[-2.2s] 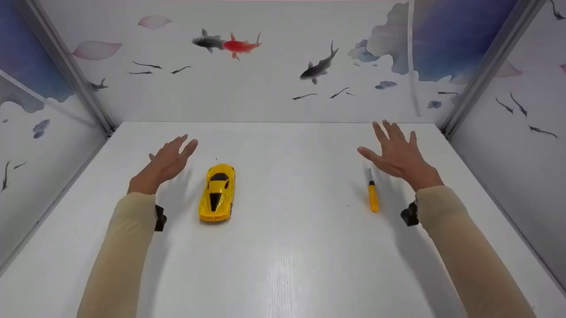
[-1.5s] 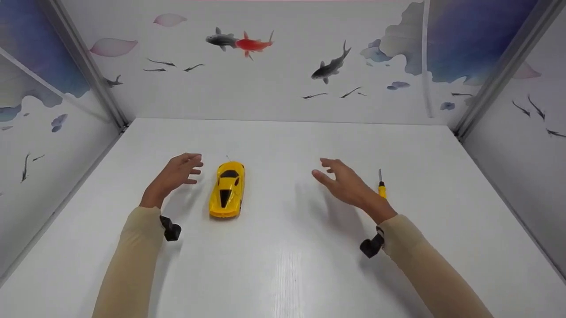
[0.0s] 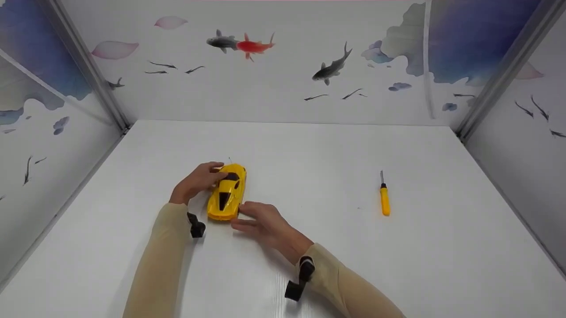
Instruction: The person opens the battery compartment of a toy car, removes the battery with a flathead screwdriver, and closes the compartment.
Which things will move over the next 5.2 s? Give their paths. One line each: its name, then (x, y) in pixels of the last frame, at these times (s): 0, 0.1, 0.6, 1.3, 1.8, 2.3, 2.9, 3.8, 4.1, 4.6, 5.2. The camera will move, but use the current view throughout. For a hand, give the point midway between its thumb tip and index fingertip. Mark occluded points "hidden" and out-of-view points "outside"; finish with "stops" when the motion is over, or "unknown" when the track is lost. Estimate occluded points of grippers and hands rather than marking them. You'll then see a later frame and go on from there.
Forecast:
yellow toy car: (227, 192) (227, 192) (230, 192) (264, 172) (293, 158) (312, 156) (314, 157) (297, 166) (300, 173) (301, 173) (310, 183)
black battery cover: hidden hidden hidden hidden hidden hidden hidden (298, 168) (301, 174) (302, 174) (311, 184)
left hand: (231, 170) (230, 171) (226, 173) (249, 157) (271, 150) (283, 151) (294, 150) (292, 150) (295, 156) (295, 155) (306, 163)
right hand: (248, 206) (249, 208) (250, 209) (284, 186) (321, 165) (345, 159) (347, 158) (311, 178) (307, 180) (308, 175) (329, 178)

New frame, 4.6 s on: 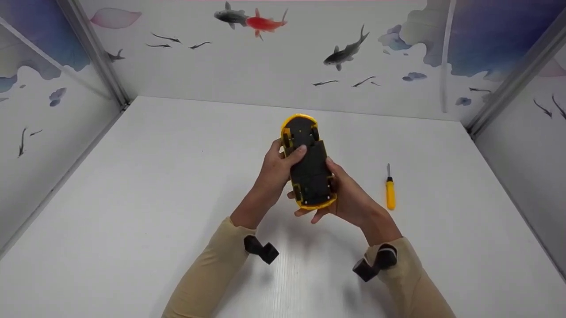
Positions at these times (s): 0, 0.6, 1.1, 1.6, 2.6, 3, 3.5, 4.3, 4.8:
yellow toy car: (309, 162) (317, 173) (323, 170) (324, 171) (323, 172) (324, 174) (321, 172) stops
black battery cover: (310, 163) (318, 174) (323, 170) (324, 171) (323, 169) (328, 166) (346, 153) (364, 152) (358, 165)
left hand: (304, 142) (314, 151) (316, 148) (320, 154) (320, 157) (322, 159) (318, 158) stops
right hand: (316, 165) (338, 169) (335, 163) (335, 166) (340, 164) (347, 158) (364, 145) (382, 146) (374, 158)

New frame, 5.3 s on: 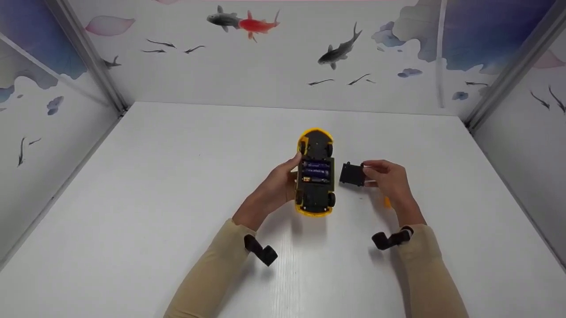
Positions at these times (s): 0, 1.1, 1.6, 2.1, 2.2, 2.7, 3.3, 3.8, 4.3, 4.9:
yellow-handled screwdriver: (387, 201) (387, 201) (387, 201) (387, 201) (387, 201) (387, 201) (389, 188) (387, 187) (389, 181) (390, 166)
right hand: (366, 168) (365, 175) (365, 174) (373, 168) (375, 169) (382, 174) (390, 184) (390, 194) (392, 187) (389, 168)

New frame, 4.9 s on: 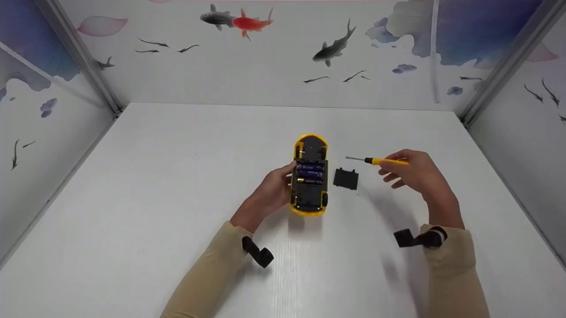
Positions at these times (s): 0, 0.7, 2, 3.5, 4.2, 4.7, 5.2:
yellow toy car: (310, 175) (307, 191) stops
yellow-handled screwdriver: (378, 161) hidden (337, 163) (337, 164) (343, 173) (332, 163) (327, 160)
left hand: (305, 164) (304, 179) stops
right hand: (385, 164) (366, 158) (344, 173) (356, 175) (363, 176) (362, 175) (350, 181)

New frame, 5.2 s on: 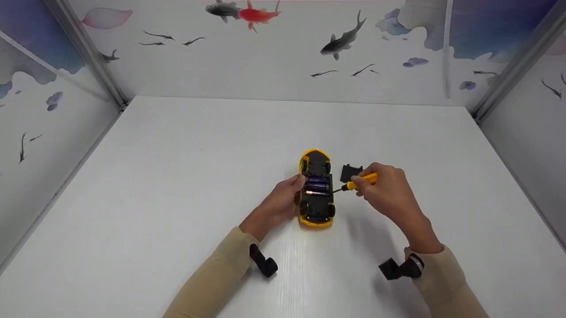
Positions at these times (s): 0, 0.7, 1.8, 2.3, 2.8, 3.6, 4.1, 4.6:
yellow-handled screwdriver: (356, 184) (364, 185) (401, 163) (414, 166) (416, 177) stops
right hand: (358, 179) (369, 180) (410, 163) (423, 170) (426, 183) (423, 186) (408, 162) (371, 161)

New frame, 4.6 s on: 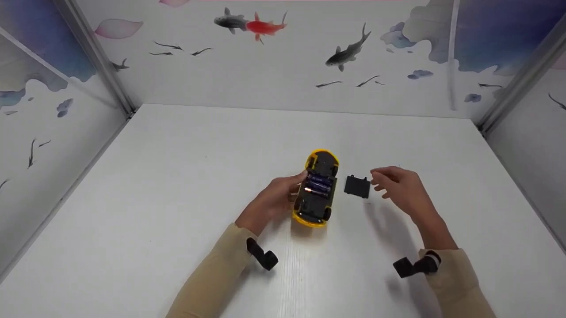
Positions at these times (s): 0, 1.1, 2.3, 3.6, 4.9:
yellow toy car: (316, 188) (325, 176) (330, 168) (324, 190) (321, 196)
left hand: (314, 176) (308, 167) (305, 163) (302, 184) (304, 188)
right hand: (375, 172) (359, 153) (367, 159) (350, 174) (330, 195)

